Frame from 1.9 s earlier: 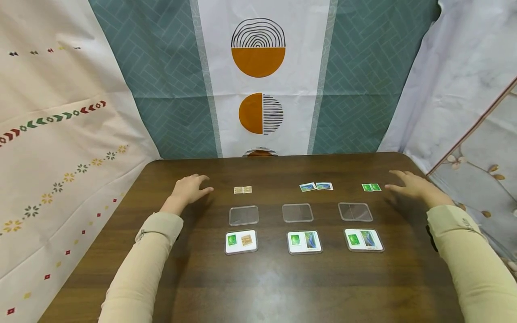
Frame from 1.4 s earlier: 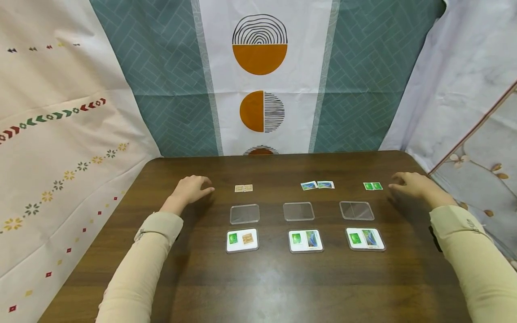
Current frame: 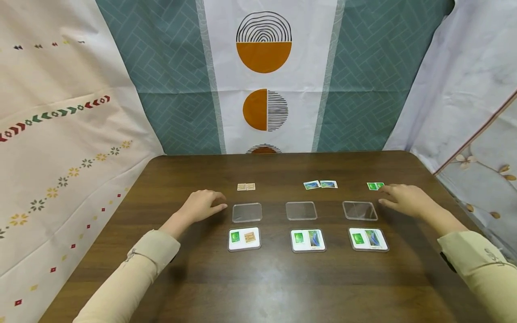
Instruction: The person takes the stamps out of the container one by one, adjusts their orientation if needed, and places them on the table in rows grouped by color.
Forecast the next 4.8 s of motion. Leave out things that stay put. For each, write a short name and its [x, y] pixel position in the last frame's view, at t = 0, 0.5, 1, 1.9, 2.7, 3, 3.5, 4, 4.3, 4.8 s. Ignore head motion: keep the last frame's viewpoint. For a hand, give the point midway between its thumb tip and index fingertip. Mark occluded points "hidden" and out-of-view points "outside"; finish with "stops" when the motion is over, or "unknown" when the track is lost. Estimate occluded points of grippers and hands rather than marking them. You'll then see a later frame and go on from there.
left hand: [223, 204] [226, 211] [228, 223] [231, 240] stops
right hand: [378, 197] [364, 201] [342, 205] [303, 223] [267, 239] [251, 242] [241, 231] [232, 235] stops

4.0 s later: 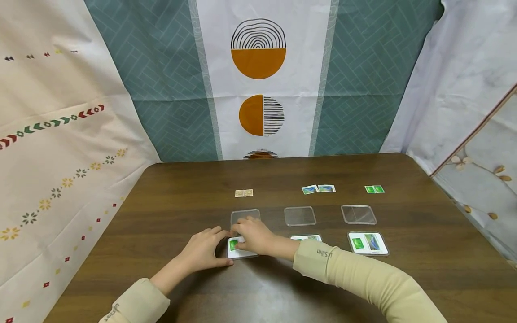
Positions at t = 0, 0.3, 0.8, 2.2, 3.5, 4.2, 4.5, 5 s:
green postage stamp: [233, 245] [233, 245] [234, 244] [232, 243] [233, 244] [238, 240] [242, 240] [250, 244]
right hand: [230, 243] [232, 243] [232, 244] [233, 243] [232, 241] [236, 238] [239, 238] [248, 241]

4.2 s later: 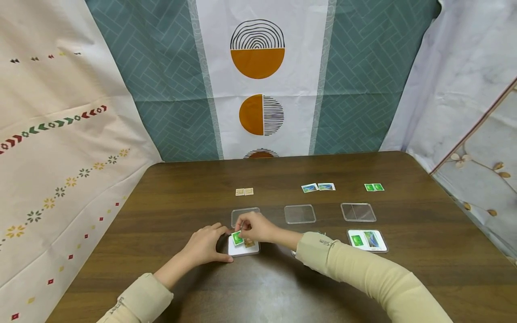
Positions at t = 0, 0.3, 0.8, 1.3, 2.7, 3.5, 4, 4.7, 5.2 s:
green postage stamp: [238, 238] [241, 238] [250, 241] [263, 240] [287, 214] [318, 193] [334, 185] [352, 176] [352, 176]
right hand: [236, 235] [239, 235] [248, 239] [260, 237] [286, 212] [318, 190] [332, 182] [351, 173] [351, 173]

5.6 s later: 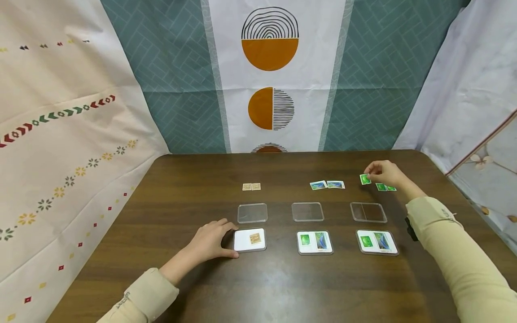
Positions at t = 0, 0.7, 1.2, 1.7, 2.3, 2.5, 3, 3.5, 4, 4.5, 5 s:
right hand: [365, 177] [369, 183] [371, 184] [370, 185] [372, 185] [373, 185] [374, 186] [374, 187] [372, 187] [366, 189] [351, 196]

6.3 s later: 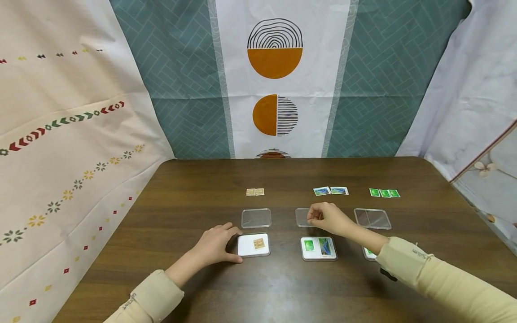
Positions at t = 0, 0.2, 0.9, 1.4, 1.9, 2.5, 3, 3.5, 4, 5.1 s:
right hand: [307, 222] [302, 223] [286, 230] [274, 233] [265, 236] [257, 241] stops

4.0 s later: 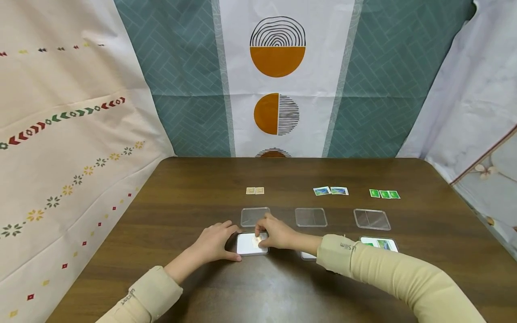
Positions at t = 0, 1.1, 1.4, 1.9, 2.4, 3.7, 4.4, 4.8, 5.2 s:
tan postage stamp: [258, 241] [258, 242] [259, 241] [260, 238] [262, 231] [270, 194] [266, 183] [271, 188] [269, 189]
right hand: [256, 243] [258, 240] [258, 240] [258, 238] [260, 230] [268, 192] [263, 182] [268, 186] [268, 188]

